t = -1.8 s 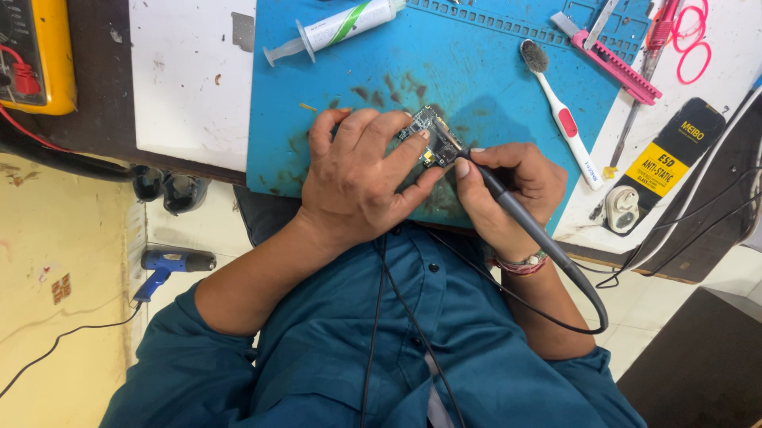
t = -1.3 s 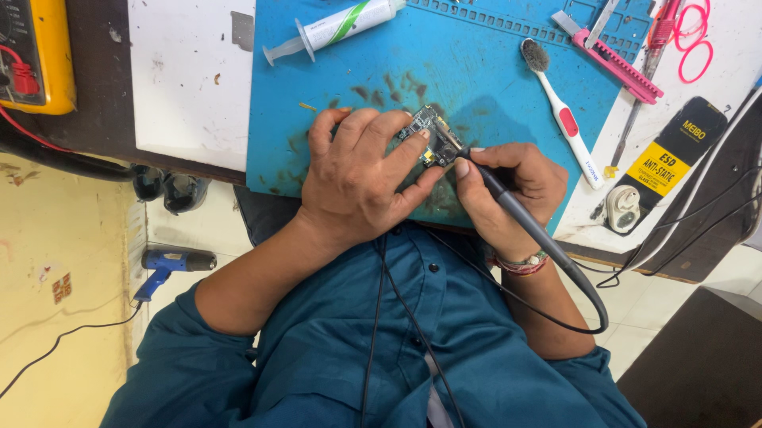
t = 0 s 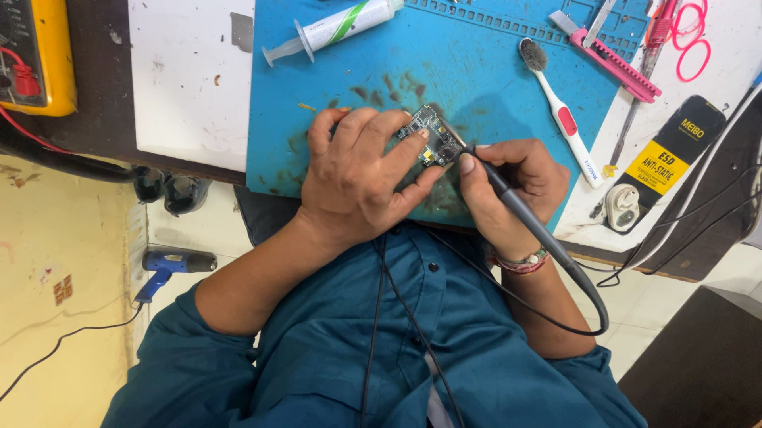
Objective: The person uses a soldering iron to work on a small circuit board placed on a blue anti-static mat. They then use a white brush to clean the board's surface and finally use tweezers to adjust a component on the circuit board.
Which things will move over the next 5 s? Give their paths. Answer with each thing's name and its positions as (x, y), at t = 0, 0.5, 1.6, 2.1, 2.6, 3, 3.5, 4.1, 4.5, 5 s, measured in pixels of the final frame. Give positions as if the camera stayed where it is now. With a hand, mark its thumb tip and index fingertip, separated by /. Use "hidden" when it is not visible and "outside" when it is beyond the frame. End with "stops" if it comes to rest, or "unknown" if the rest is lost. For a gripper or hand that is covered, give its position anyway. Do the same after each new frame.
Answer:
black soldering iron: (513, 201) (549, 195) hidden hidden hidden hidden hidden hidden hidden hidden
small circuit board: (431, 137) (433, 118) (433, 112) (433, 112) (433, 112) (433, 112) (447, 125) stops
white and red toothbrush: (562, 114) (562, 114) (562, 114) (562, 114) (562, 114) (574, 104) (568, 138) (542, 132) (548, 141) (544, 140)
left hand: (436, 172)/(420, 134) (420, 171)/(426, 125) unknown
right hand: (468, 156)/(486, 154) (515, 136)/(527, 136) (457, 175)/(480, 162) (457, 176)/(477, 164) (504, 157)/(522, 144) (566, 106)/(577, 105) (537, 131)/(539, 120) (507, 139)/(499, 128) (507, 135)/(496, 124) (502, 136)/(495, 126)

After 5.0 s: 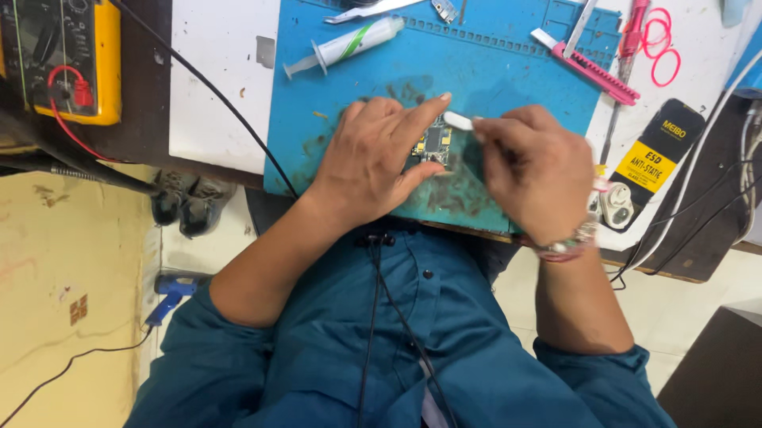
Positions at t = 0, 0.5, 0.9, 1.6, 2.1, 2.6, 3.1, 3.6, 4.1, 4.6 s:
white and red toothbrush: (524, 149) (510, 150) (515, 155) (515, 152) (522, 155) (515, 154) (523, 158) (518, 165) (510, 161) (529, 156)

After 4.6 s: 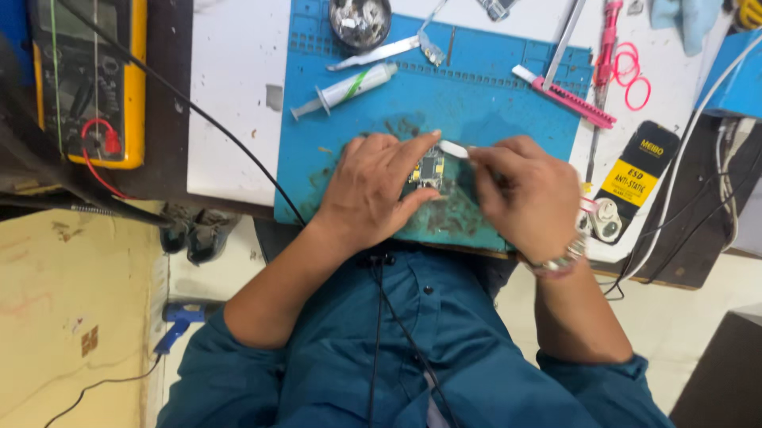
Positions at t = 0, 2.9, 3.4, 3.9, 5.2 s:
white and red toothbrush: (514, 174) (649, 69) stops
pink utility knife: (569, 99) (569, 99) (569, 99) (569, 99) (498, 157)

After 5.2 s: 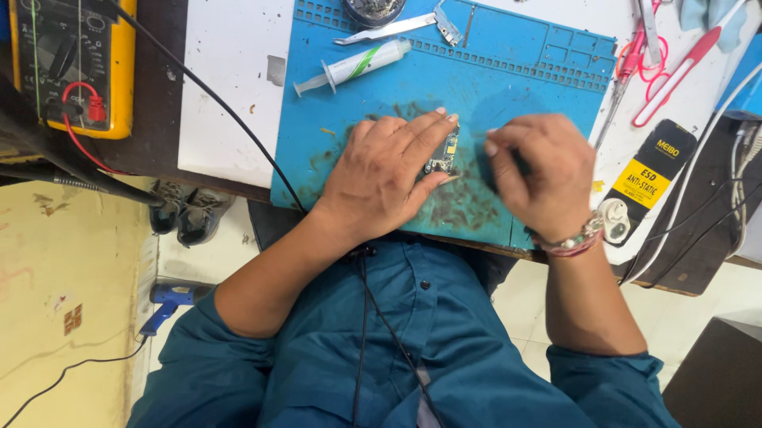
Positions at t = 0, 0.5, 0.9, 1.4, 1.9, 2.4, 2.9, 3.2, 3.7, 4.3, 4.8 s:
pink utility knife: (524, 152) (509, 159) (513, 165) (509, 158) (507, 152) (504, 152) (499, 148) (496, 145) stops
left hand: (445, 182)/(452, 117) (411, 30)/outside unknown
right hand: (498, 139)/(501, 136) (485, 148)/(490, 143) (486, 154)/(493, 149) (483, 149)/(485, 145) (484, 147)/(485, 141) (479, 146)/(482, 140) (475, 146)/(474, 138) (476, 144)/(475, 134) stops

